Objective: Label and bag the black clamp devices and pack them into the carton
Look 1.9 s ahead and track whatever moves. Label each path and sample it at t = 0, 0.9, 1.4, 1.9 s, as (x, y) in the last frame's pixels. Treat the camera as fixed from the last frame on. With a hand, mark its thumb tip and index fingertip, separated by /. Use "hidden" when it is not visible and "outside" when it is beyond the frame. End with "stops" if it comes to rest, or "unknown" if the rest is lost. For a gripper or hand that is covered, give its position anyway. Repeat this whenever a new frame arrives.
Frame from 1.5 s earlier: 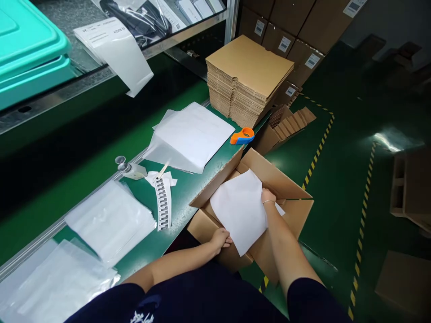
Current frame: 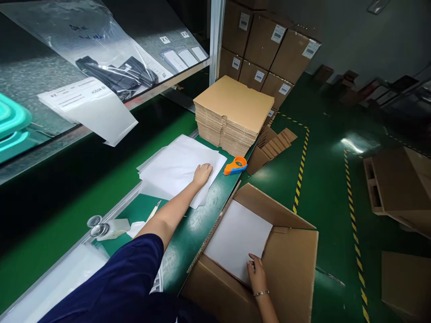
left hand: (211, 172)/(211, 170) (304, 317)/(296, 293) (321, 293)/(312, 279) (333, 203)/(326, 196)
right hand: (249, 262)/(247, 256) outside outside (393, 236)/(379, 231)

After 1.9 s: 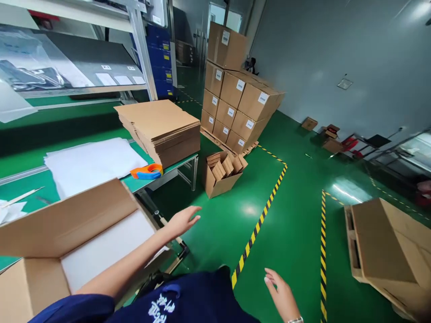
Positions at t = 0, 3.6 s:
left hand: (198, 217)/(201, 211) outside
right hand: (267, 278)/(263, 271) (119, 180)/(104, 186)

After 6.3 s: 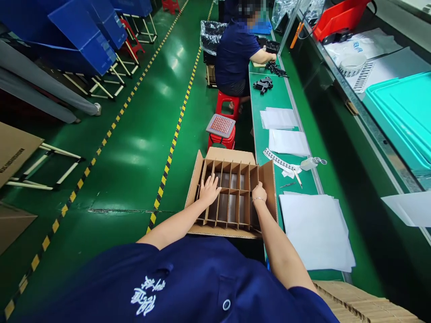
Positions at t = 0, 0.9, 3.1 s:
right hand: (250, 189)/(254, 188) (245, 187)/(249, 181) unknown

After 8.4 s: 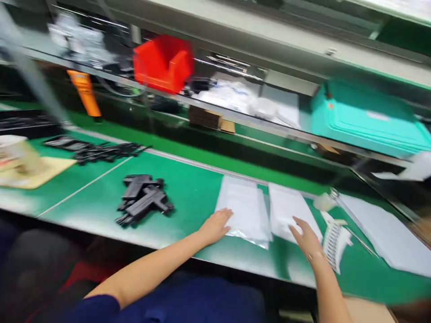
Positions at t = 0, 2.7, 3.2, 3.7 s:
wide stack of clear plastic bags: (242, 211) (242, 196) (246, 204) (242, 210)
narrow stack of clear plastic bags: (293, 214) (284, 178) stops
left hand: (229, 229)/(234, 215) (244, 217)/(246, 217) (225, 212)/(226, 196) (225, 208)/(223, 196)

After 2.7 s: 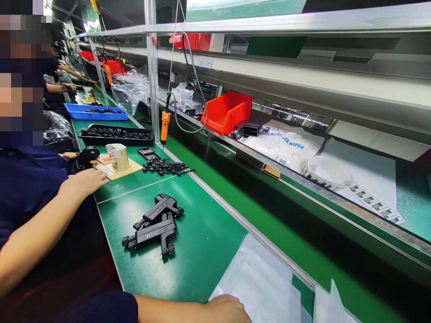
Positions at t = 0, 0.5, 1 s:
wide stack of clear plastic bags: (259, 287) (261, 312) (252, 316)
left hand: outside (226, 302)/(237, 270) (228, 294)/(234, 267)

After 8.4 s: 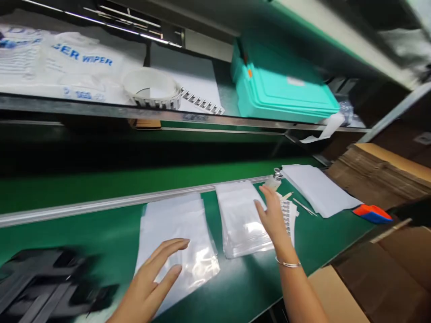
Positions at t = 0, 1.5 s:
left hand: (174, 263)/(178, 248) (226, 236)/(222, 219)
right hand: (253, 202)/(256, 190) (271, 214)/(267, 211)

